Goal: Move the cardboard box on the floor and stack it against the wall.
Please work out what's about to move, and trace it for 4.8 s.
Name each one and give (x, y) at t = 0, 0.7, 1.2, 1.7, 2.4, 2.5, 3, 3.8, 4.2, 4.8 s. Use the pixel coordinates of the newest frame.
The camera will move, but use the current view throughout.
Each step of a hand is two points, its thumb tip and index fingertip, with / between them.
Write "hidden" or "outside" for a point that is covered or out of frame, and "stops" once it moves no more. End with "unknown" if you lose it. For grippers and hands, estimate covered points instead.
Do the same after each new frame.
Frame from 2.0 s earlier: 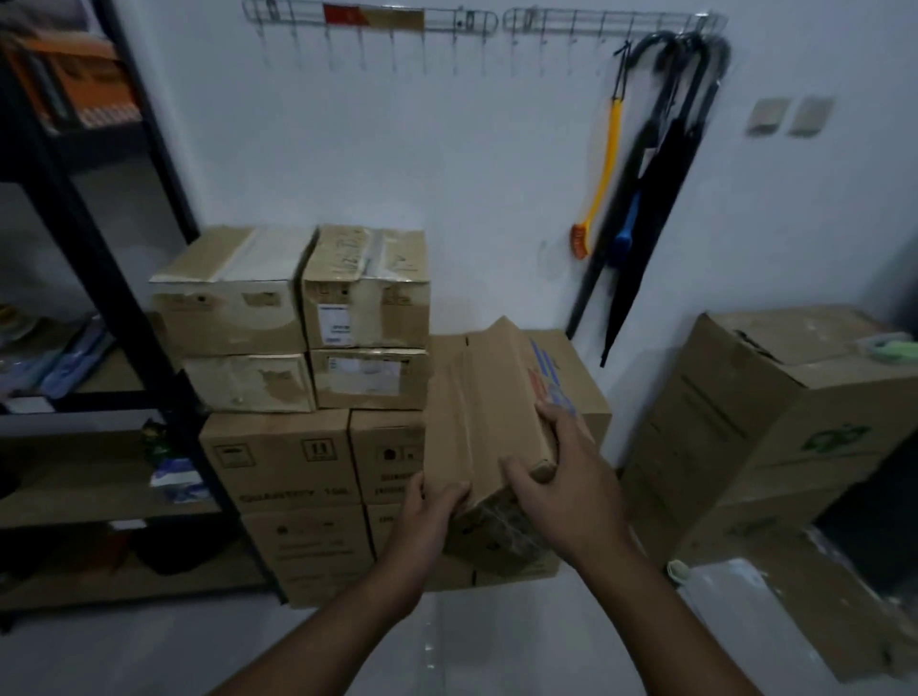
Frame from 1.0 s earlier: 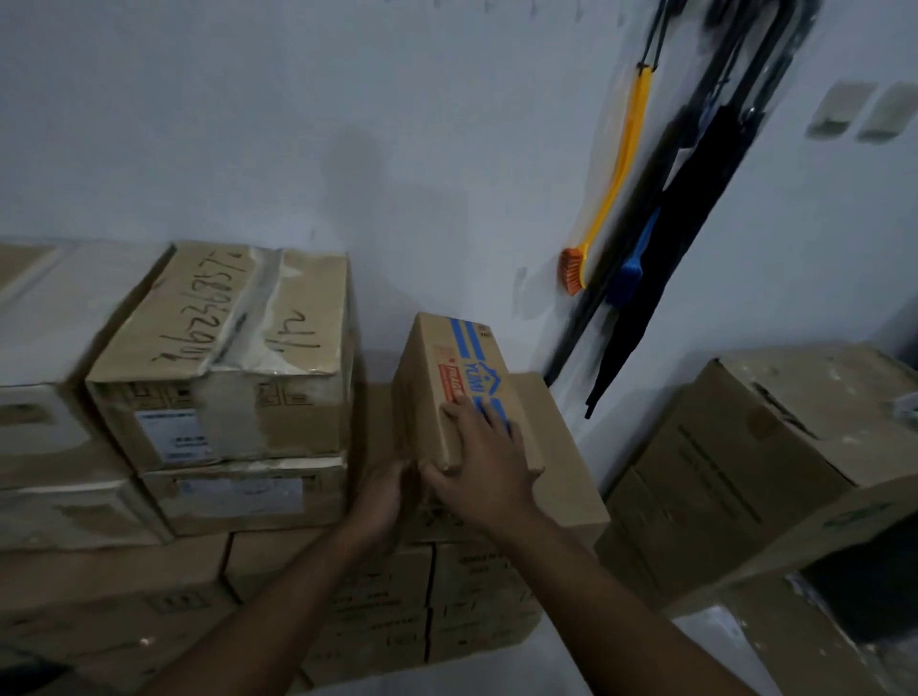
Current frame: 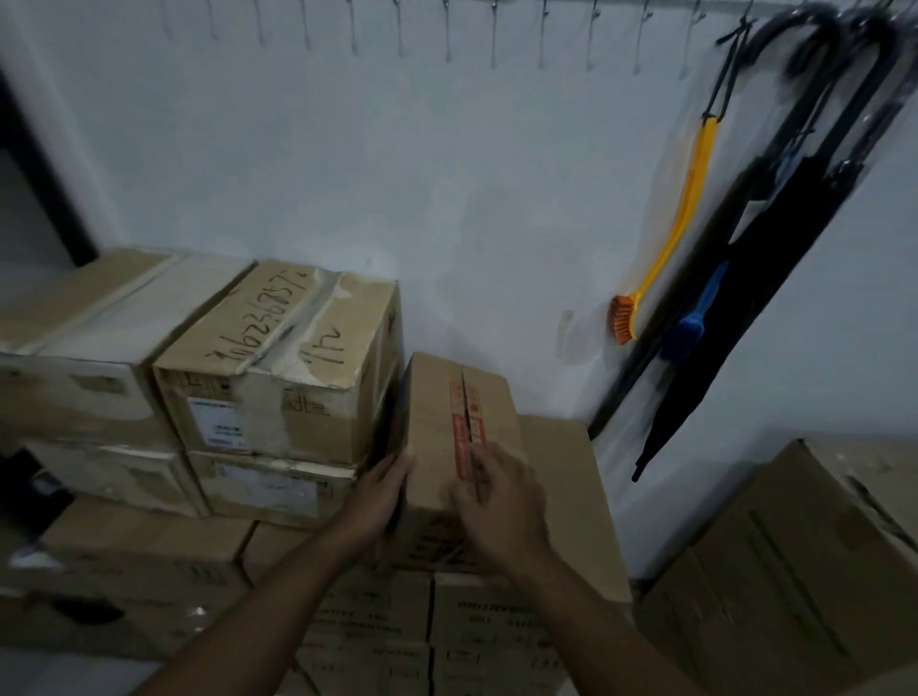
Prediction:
brown cardboard box with blue print and red fragile tape: (456, 452) (435, 438) (435, 435) (428, 478) stops
left hand: (418, 445)/(423, 452) (414, 488)/(414, 449) (402, 509)/(410, 468) outside/(293, 650) outside outside unknown
right hand: (449, 477)/(475, 439) (425, 503)/(470, 428) (427, 500)/(462, 433) (415, 622)/(390, 573) outside outside outside outside unknown

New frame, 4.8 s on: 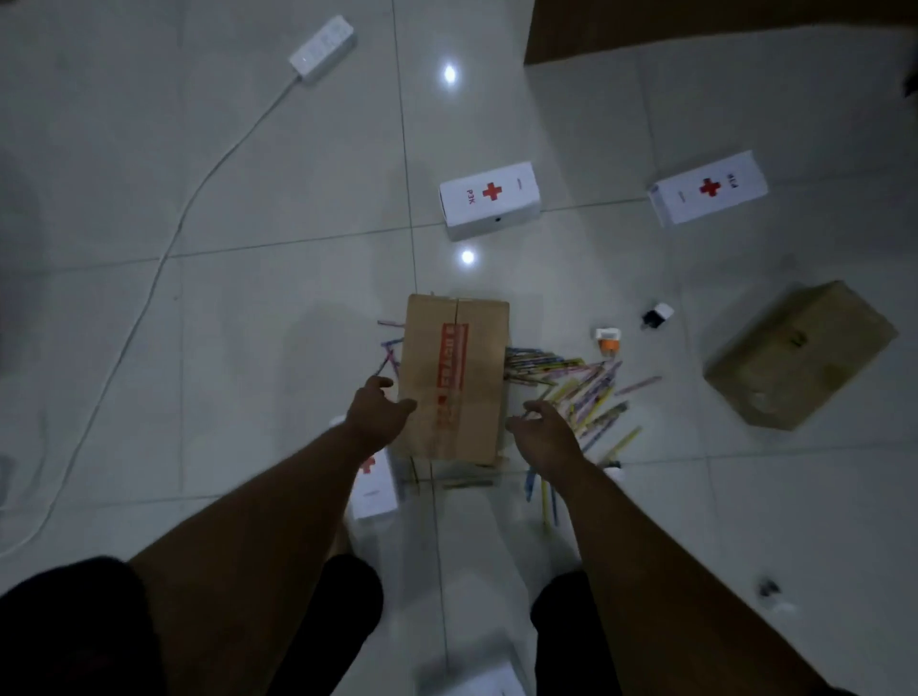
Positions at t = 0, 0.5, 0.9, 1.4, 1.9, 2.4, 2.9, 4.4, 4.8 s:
brown cardboard box with red fragile tape: (453, 377) (453, 374) (535, 333) outside hidden hidden hidden hidden hidden
left hand: (417, 403)/(388, 386) (421, 402)/(422, 394) (462, 389)/(421, 338) unknown
right hand: (500, 417)/(518, 409) (466, 426)/(477, 395) (589, 447)/(660, 401) unknown

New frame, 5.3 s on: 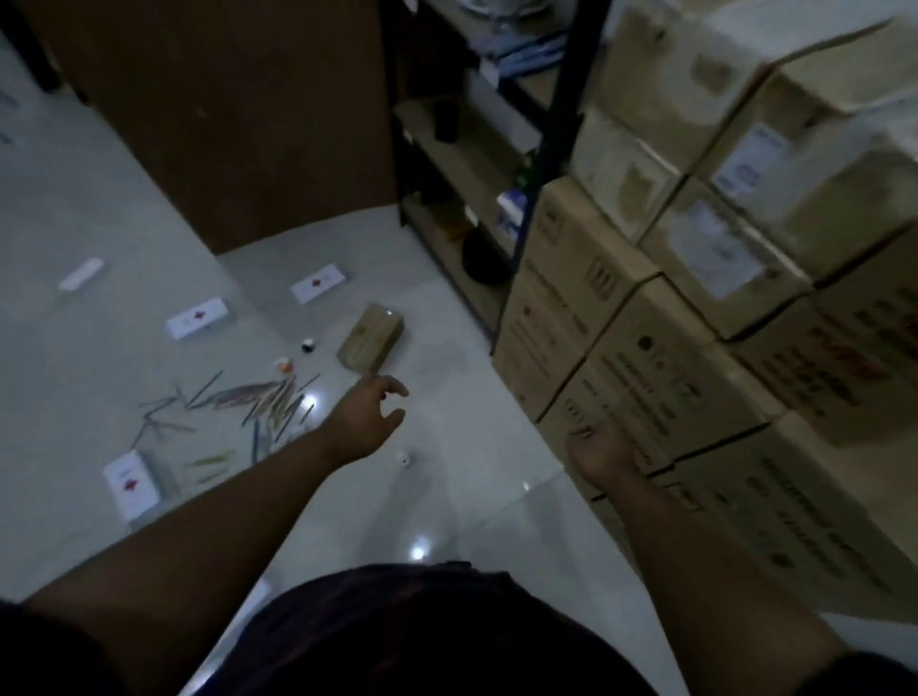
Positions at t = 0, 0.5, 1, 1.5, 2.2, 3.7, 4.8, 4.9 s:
small narrow taped cardboard box: (370, 339) (370, 339) (370, 339) (370, 339) (370, 339) (366, 278) (594, 254) (673, 307)
left hand: (403, 415)/(404, 397) (172, 494)/(168, 482) (168, 472)/(168, 461) (211, 373)/(207, 365) (299, 318)/(297, 307) (352, 272)/(341, 274) (504, 307)/(502, 237) (558, 360)/(567, 283)
right hand: (576, 441)/(571, 439) (390, 446)/(387, 444) (367, 417)/(362, 416) (366, 347)/(367, 335) (385, 319)/(398, 314) (376, 274)/(388, 269) (567, 322)/(638, 301) (629, 389)/(718, 376)

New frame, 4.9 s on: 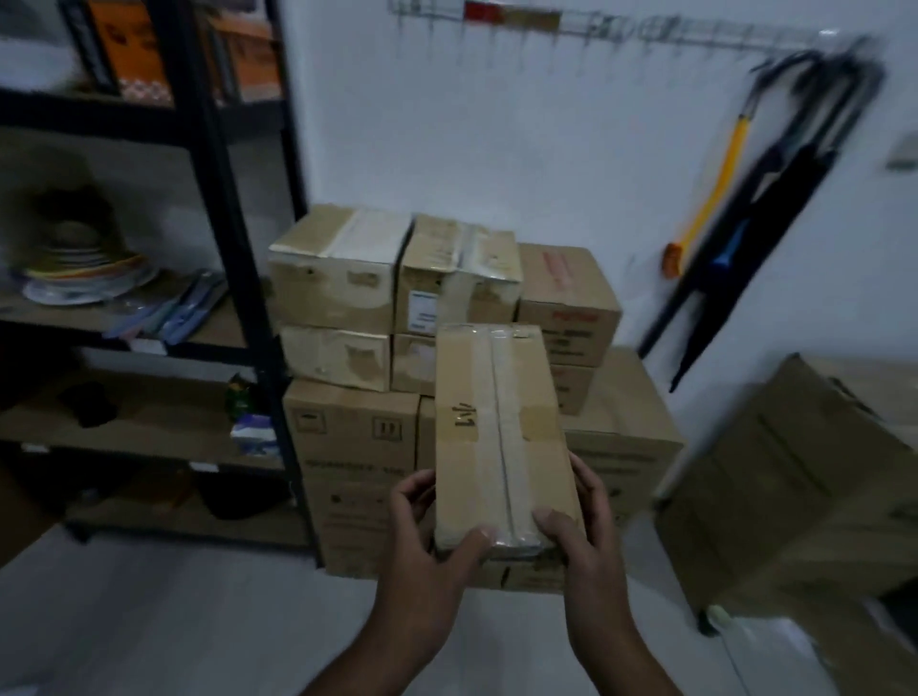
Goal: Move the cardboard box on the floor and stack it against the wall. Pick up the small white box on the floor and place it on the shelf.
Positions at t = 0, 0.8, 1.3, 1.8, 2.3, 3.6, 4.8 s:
small narrow taped cardboard box: (502, 438) (686, 412) (623, 365) (616, 341) (617, 346) hidden hidden
left hand: (489, 533)/(444, 481) (694, 437)/(659, 411) (609, 395)/(596, 407) (621, 393)/(603, 368) (618, 422)/(611, 415) outside outside
right hand: (540, 507)/(566, 458) (717, 429)/(722, 412) (631, 395)/(656, 361) (616, 365)/(641, 337) (632, 407)/(641, 374) (540, 613)/(537, 629) outside

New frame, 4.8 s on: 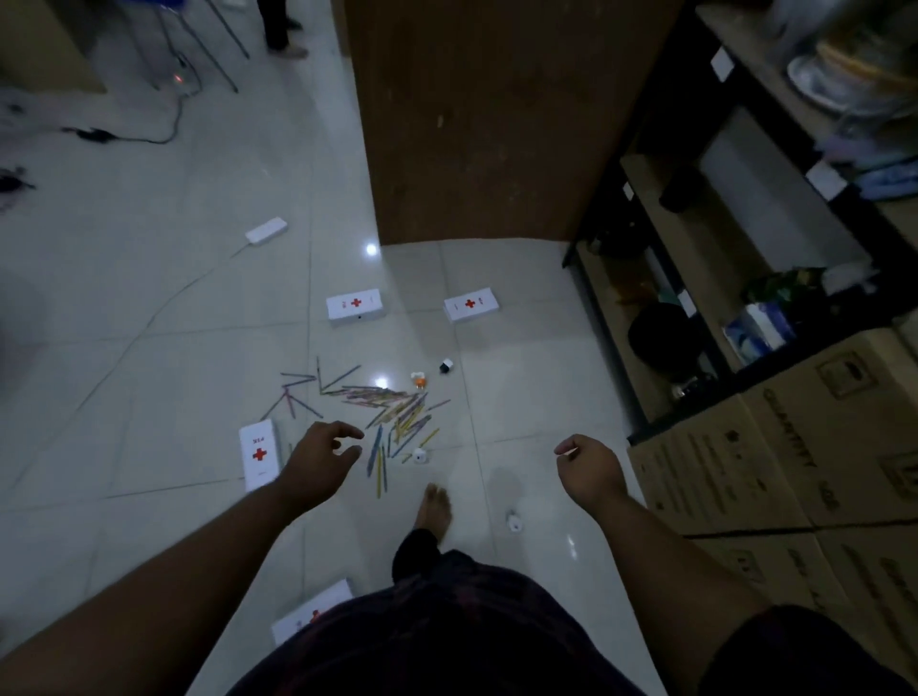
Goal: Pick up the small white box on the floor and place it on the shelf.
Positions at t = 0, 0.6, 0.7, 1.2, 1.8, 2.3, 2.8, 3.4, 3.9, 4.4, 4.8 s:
small white first-aid box with red cross: (470, 304) (470, 304) (470, 304) (470, 304) (470, 304) (470, 304) (470, 304) (473, 304) (498, 265) (540, 201) (571, 131)
left hand: (360, 450)/(362, 439) (319, 327)/(322, 321) (313, 310)/(316, 303) (280, 241)/(285, 238) (378, 147)/(383, 145) (446, 143)/(451, 141) (459, 215)/(460, 216) (468, 296)/(467, 296) unknown
right hand: (568, 463)/(557, 461) (494, 335)/(481, 333) (490, 325)/(478, 323) (433, 289)/(423, 284) (480, 214)/(477, 210) (508, 207)/(508, 202) (500, 251)/(503, 251) (474, 308)/(480, 315) unknown

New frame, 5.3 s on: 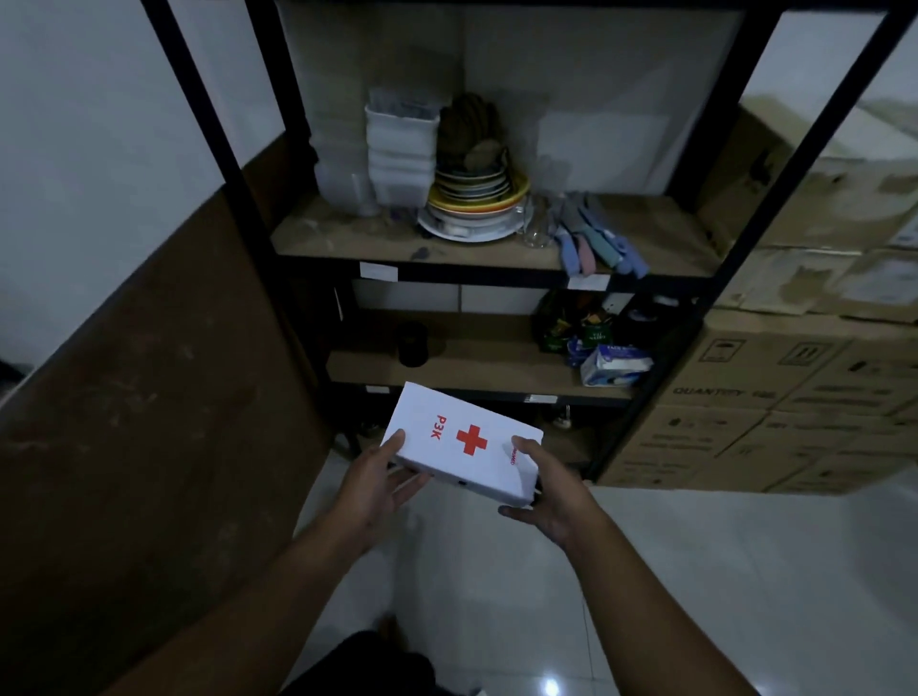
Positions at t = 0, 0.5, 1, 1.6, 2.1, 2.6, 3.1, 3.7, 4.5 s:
small white first-aid box with red cross: (465, 442) (454, 382) (485, 362) (516, 361) (524, 346) stops
left hand: (408, 436)/(410, 438) (399, 359)/(414, 372) (461, 367)/(462, 376) (511, 390)/(505, 376) (505, 367)/(508, 358) (506, 369)/(507, 365) (473, 412)/(479, 403) (525, 442)/(533, 436) (655, 417)/(653, 418)
right hand: (509, 442)/(511, 449) (478, 359)/(511, 360) (483, 385)/(493, 381) (521, 384)/(528, 373) (527, 372)/(534, 362) (562, 364)/(565, 364) (587, 446)/(581, 439) (646, 566)/(639, 553) (815, 512)/(818, 506)

